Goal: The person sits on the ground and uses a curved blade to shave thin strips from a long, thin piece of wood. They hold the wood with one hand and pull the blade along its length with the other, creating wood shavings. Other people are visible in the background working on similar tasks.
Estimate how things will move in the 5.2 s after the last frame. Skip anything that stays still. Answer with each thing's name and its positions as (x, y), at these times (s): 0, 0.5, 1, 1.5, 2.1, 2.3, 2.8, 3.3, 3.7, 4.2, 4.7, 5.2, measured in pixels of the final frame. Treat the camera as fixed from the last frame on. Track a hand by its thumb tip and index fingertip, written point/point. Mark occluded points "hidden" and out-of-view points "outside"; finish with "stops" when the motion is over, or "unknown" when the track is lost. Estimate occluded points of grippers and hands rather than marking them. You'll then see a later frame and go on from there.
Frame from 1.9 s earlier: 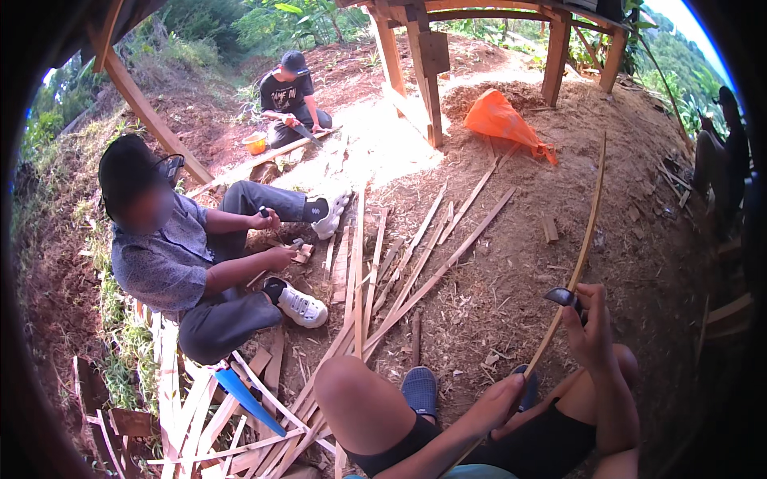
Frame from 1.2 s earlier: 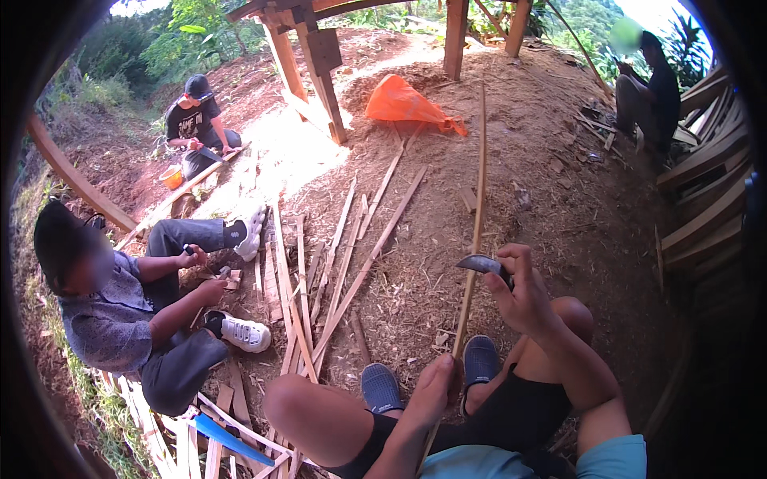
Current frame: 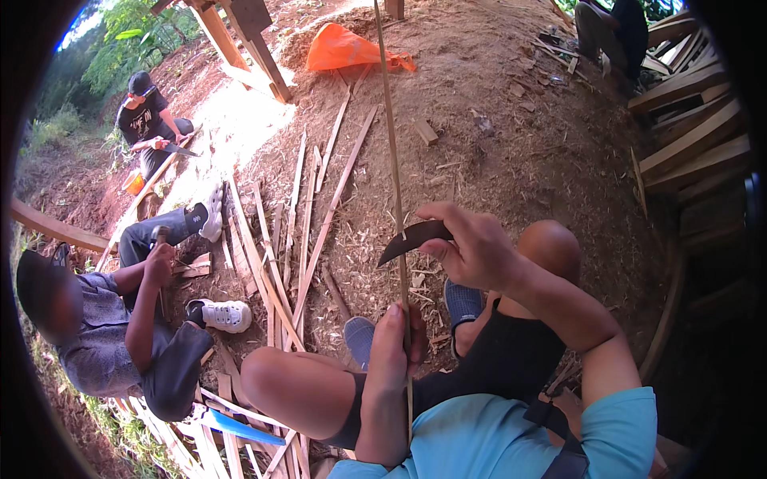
long thin wooden strip: (399, 225) (412, 263) (411, 270) (417, 250) (410, 215) (401, 203) (428, 221) (419, 193) (417, 203) (446, 200) (425, 227) (415, 233)
curved knife: (418, 235) (420, 232) (427, 225) (433, 220) (428, 222) (418, 218) (444, 197) (427, 208) (424, 219) (448, 220) (432, 254) (429, 211)
left hand: (389, 302)/(417, 323) (396, 302)/(421, 324) (395, 298)/(422, 323) (401, 305)/(428, 330) (396, 303)/(422, 326) (392, 304)/(419, 325) (410, 305)/(434, 328) (405, 301)/(429, 322) (408, 301)/(430, 325) (430, 300)/(447, 322) (409, 295)/(438, 316) (401, 300)/(428, 317)
right hand: (422, 247)/(424, 212) (423, 248)/(424, 204) (434, 223)/(442, 190) (435, 230)/(448, 207) (429, 235)/(441, 212) (422, 229)/(437, 208) (447, 209)/(461, 195) (438, 212)/(453, 198) (431, 227)/(442, 210) (447, 226)/(460, 205) (436, 269)/(444, 241) (425, 238)/(440, 215)

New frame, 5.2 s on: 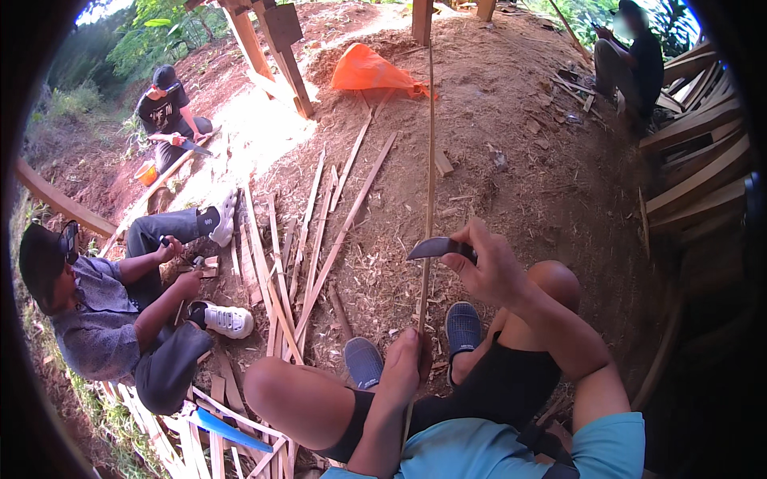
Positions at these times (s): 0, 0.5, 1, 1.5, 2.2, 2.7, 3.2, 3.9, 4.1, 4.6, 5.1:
long thin wooden strip: (427, 266) (428, 242) (399, 197) (383, 187) (364, 176) (371, 188) (374, 197) (348, 213) (346, 231) (343, 239) (349, 237)
curved knife: (442, 247) (436, 278) (398, 224) (384, 211) (379, 203) (413, 154) (391, 183) (357, 228) (351, 257) (351, 262) (355, 257)
left hand: (408, 327)/(432, 345) (416, 325)/(431, 345) (389, 281)/(406, 302) (378, 262)/(397, 280) (365, 251)/(388, 266) (369, 251)/(390, 261) (374, 250)/(396, 263) (340, 272)/(360, 304) (337, 283)/(360, 312) (333, 303)/(358, 329) (339, 307)/(362, 333)
right hand: (436, 272)/(452, 251) (439, 289)/(449, 267) (413, 235)/(417, 216) (414, 227)/(398, 199) (408, 222)/(383, 191) (393, 231)/(373, 204) (406, 235)/(385, 211) (398, 234)/(376, 214) (394, 252)/(370, 232) (393, 258)/(371, 240) (395, 265)/(369, 248)

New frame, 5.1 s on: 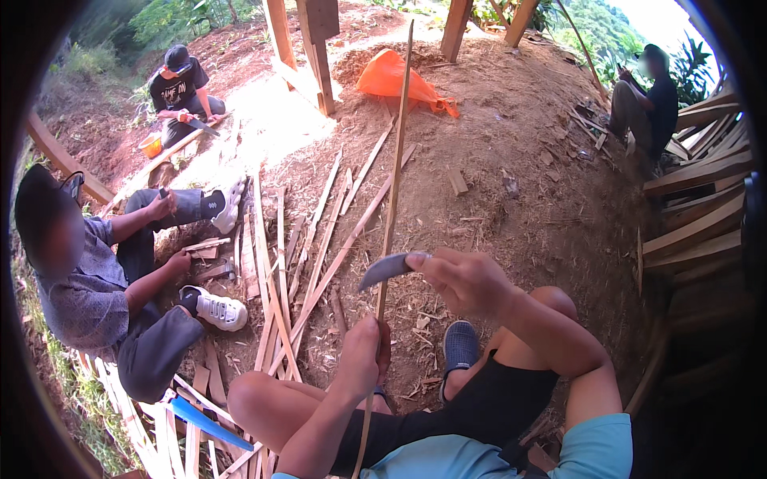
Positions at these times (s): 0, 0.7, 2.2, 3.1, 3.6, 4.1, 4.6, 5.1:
long thin wooden strip: (387, 244) (387, 272) (392, 280) (404, 277) (420, 262) (403, 287) (393, 268) (405, 278)
curved knife: (392, 266) (397, 244) (390, 319) (421, 239) (408, 282) (423, 256) (400, 284) (401, 306)
left hand: (368, 315)/(387, 343) (369, 319)/(388, 348) (375, 328)/(391, 357) (388, 337)/(398, 364) (390, 333)/(406, 361) (381, 320)/(399, 350) (375, 314)/(396, 341) (385, 329)/(401, 358)
right hand: (430, 279)/(409, 259) (433, 267)/(413, 244) (432, 299)/(411, 286) (450, 260)/(435, 236) (448, 289)/(428, 269) (456, 273)/(442, 248) (441, 286)/(426, 262) (438, 311)/(419, 290)

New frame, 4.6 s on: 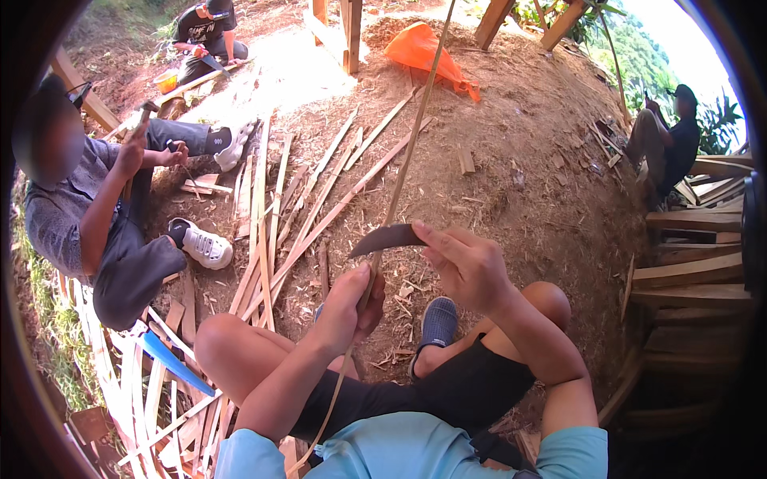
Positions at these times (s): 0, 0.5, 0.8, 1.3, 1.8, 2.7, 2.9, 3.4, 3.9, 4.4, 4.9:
long thin wooden strip: (389, 218) (399, 231) (406, 225) (403, 227) (387, 234) (392, 239) (390, 232) (400, 224) (399, 250) (400, 248) (402, 240)
curved knife: (393, 236) (391, 258) (392, 256) (397, 251) (392, 256) (387, 265) (389, 256) (402, 242) (408, 228) (409, 224) (418, 212)
left hand: (362, 262)/(378, 294) (370, 279)/(380, 315) (373, 277)/(381, 316) (371, 279)/(378, 316) (363, 268)/(374, 300) (368, 264)/(380, 298) (369, 260)/(382, 293) (371, 271)/(384, 302) (379, 274)/(389, 308) (381, 277)/(391, 313) (386, 275)/(388, 305)
right hand: (434, 248)/(424, 218) (426, 271)/(412, 245) (430, 265)/(416, 237) (436, 264)/(421, 238) (428, 261)/(416, 231) (424, 270)/(415, 240) (426, 266)/(415, 234) (434, 255)/(428, 222) (440, 247)/(437, 214) (439, 244)/(435, 208) (455, 240)/(439, 208)

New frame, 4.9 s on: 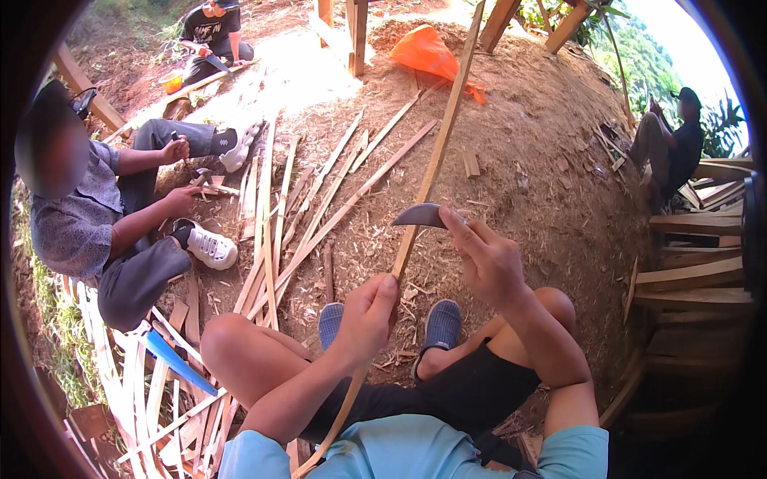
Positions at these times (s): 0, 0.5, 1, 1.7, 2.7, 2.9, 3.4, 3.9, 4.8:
long thin wooden strip: (407, 242) (391, 250) (424, 236) (425, 216) (416, 219) (402, 239) (404, 222) (416, 235) (398, 225)
curved knife: (424, 214) (411, 230) (462, 158) (409, 254) (431, 231) (424, 229) (406, 239) (467, 178) (402, 242)
left hand: (392, 276)/(393, 307) (380, 272)/(384, 305) (398, 291)/(397, 317) (394, 277)/(400, 303) (393, 277)/(408, 280) (388, 273)/(404, 267) (385, 276)/(397, 270) (394, 293)/(403, 284) (383, 281)/(387, 271)
right hand: (460, 242)/(445, 210) (453, 256)/(431, 224) (480, 208)/(475, 167) (446, 267)/(428, 241) (455, 250)/(447, 216) (453, 256)/(440, 221) (447, 263)/(428, 234) (490, 219)/(487, 178) (446, 263)/(423, 230)

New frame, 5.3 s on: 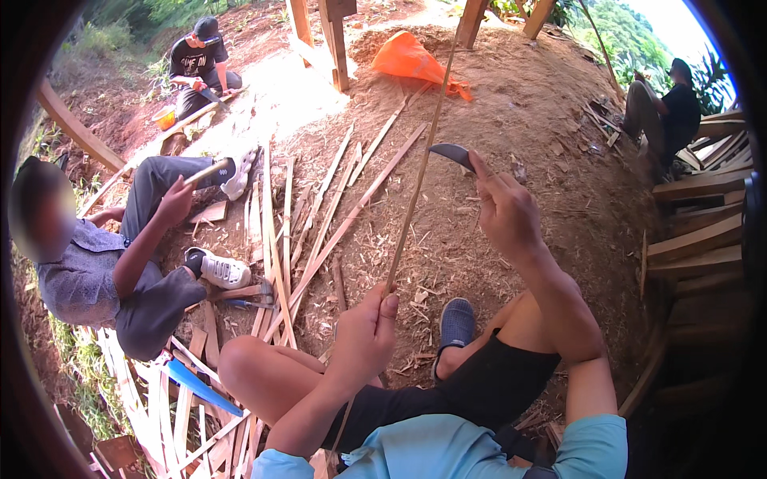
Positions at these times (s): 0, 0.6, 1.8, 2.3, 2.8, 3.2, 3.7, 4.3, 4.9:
long thin wooden strip: (405, 232) (396, 235) (397, 227) (400, 229) (400, 253) (398, 235) (404, 252) (413, 236) (417, 236)
curved knife: (454, 153) (389, 264) (417, 200) (413, 203) (414, 237) (417, 199) (397, 241) (431, 189) (499, 133)
left hand: (391, 294)/(393, 287) (390, 288)/(399, 283) (391, 293)/(398, 292) (389, 292)/(398, 290) (391, 297)/(400, 300) (393, 288)/(399, 291) (393, 299)/(396, 302) (400, 294)/(404, 296) (400, 297)/(405, 299)
right hand: (477, 193)/(469, 155) (437, 258)/(415, 233) (446, 222)/(438, 200) (436, 247)/(422, 223) (448, 256)/(435, 230) (454, 222)/(441, 194) (438, 241)/(427, 218) (448, 238)/(437, 218) (499, 173)/(501, 157)

